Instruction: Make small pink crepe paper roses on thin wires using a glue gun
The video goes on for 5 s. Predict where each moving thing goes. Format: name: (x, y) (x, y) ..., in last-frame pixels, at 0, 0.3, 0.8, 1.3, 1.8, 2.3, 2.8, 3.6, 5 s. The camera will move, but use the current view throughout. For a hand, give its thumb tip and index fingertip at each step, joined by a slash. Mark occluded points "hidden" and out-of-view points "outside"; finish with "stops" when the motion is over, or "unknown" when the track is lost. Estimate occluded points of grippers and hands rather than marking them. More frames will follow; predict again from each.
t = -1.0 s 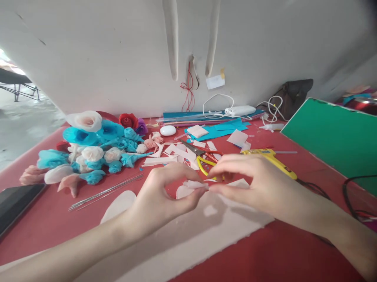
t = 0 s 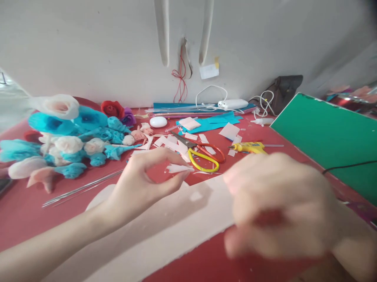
pink crepe paper rosebud on thin wire: (179, 168) (182, 173) (185, 177) (184, 178) (182, 175) (183, 180) (183, 178) (182, 176) (180, 176)
left hand: (187, 173)/(189, 169) (183, 178)/(191, 172) (188, 181)/(194, 176) (185, 181)/(194, 179) (186, 177)/(191, 178) (187, 181)/(190, 184) (186, 180)/(191, 179) (184, 178)/(190, 178) (182, 176)/(186, 178)
right hand: (215, 217)/(233, 216) (196, 184)/(196, 179) (202, 179)/(202, 188) (199, 177)/(205, 189) (199, 172)/(201, 174) (204, 164)/(212, 173) (205, 162)/(206, 171) (192, 178)/(198, 189) (250, 142)/(261, 151)

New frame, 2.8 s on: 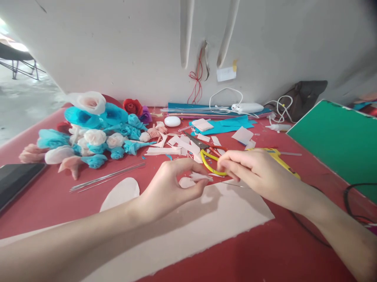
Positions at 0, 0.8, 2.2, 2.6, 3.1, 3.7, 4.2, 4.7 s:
pink crepe paper rosebud on thin wire: (200, 177) (199, 176) (195, 176) (197, 175) (197, 176) (253, 184) (268, 176) (260, 166)
yellow hot glue gun: (275, 157) (275, 157) (272, 156) (271, 157) (278, 152) (277, 154) (281, 151) (300, 142)
left hand: (203, 180)/(208, 180) (202, 178)/(207, 178) (198, 175)/(201, 178) (201, 175)/(202, 178) (201, 175)/(202, 178) (255, 191)/(258, 191) (275, 183)/(274, 178) (269, 170)/(266, 165)
right hand: (223, 163)/(223, 173) (210, 178)/(215, 190) (267, 148)/(279, 158) (273, 161)/(273, 157) (278, 159)/(275, 157) (275, 160)/(271, 160) (279, 154)/(273, 155) (294, 147)/(287, 147)

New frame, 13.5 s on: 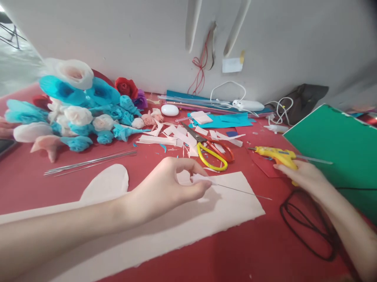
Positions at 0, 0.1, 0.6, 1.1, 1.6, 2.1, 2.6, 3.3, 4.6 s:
pink crepe paper rosebud on thin wire: (202, 179) (202, 179) (207, 183) (209, 183) (209, 181) (208, 178) (208, 177) (207, 176) (203, 176)
yellow hot glue gun: (280, 157) (280, 158) (273, 156) stops
left hand: (210, 181)/(205, 190) (211, 179)/(205, 189) (212, 185)/(214, 187) (214, 185)/(210, 187) (212, 185)/(212, 187) (212, 181)/(213, 184) (214, 183)/(217, 175) (212, 180)/(213, 178) (208, 178)/(212, 181)
right hand: (276, 160)/(278, 167) (277, 161)/(285, 166) (236, 193)/(219, 173) (227, 194)/(222, 183) (226, 183)/(220, 182) (231, 182)/(220, 182) (216, 192)/(210, 176) (232, 179)/(219, 179) (231, 178)/(221, 172)

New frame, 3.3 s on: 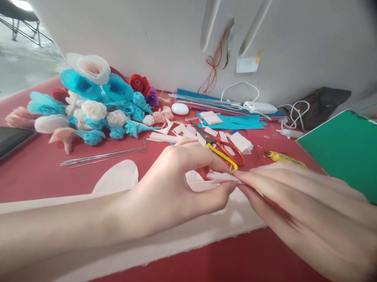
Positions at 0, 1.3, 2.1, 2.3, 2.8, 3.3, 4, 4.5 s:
pink crepe paper rosebud on thin wire: (224, 178) (219, 178) (218, 181) (218, 183) (221, 193) (222, 158) (202, 131) hidden
left hand: (229, 183)/(230, 181) (225, 180)/(230, 184) (217, 184)/(226, 187) (216, 182)/(227, 186) (224, 190)/(237, 198) (236, 175)/(233, 185) (212, 138)/(210, 152) unknown
right hand: (254, 184)/(237, 183) (251, 183)/(240, 176) unknown

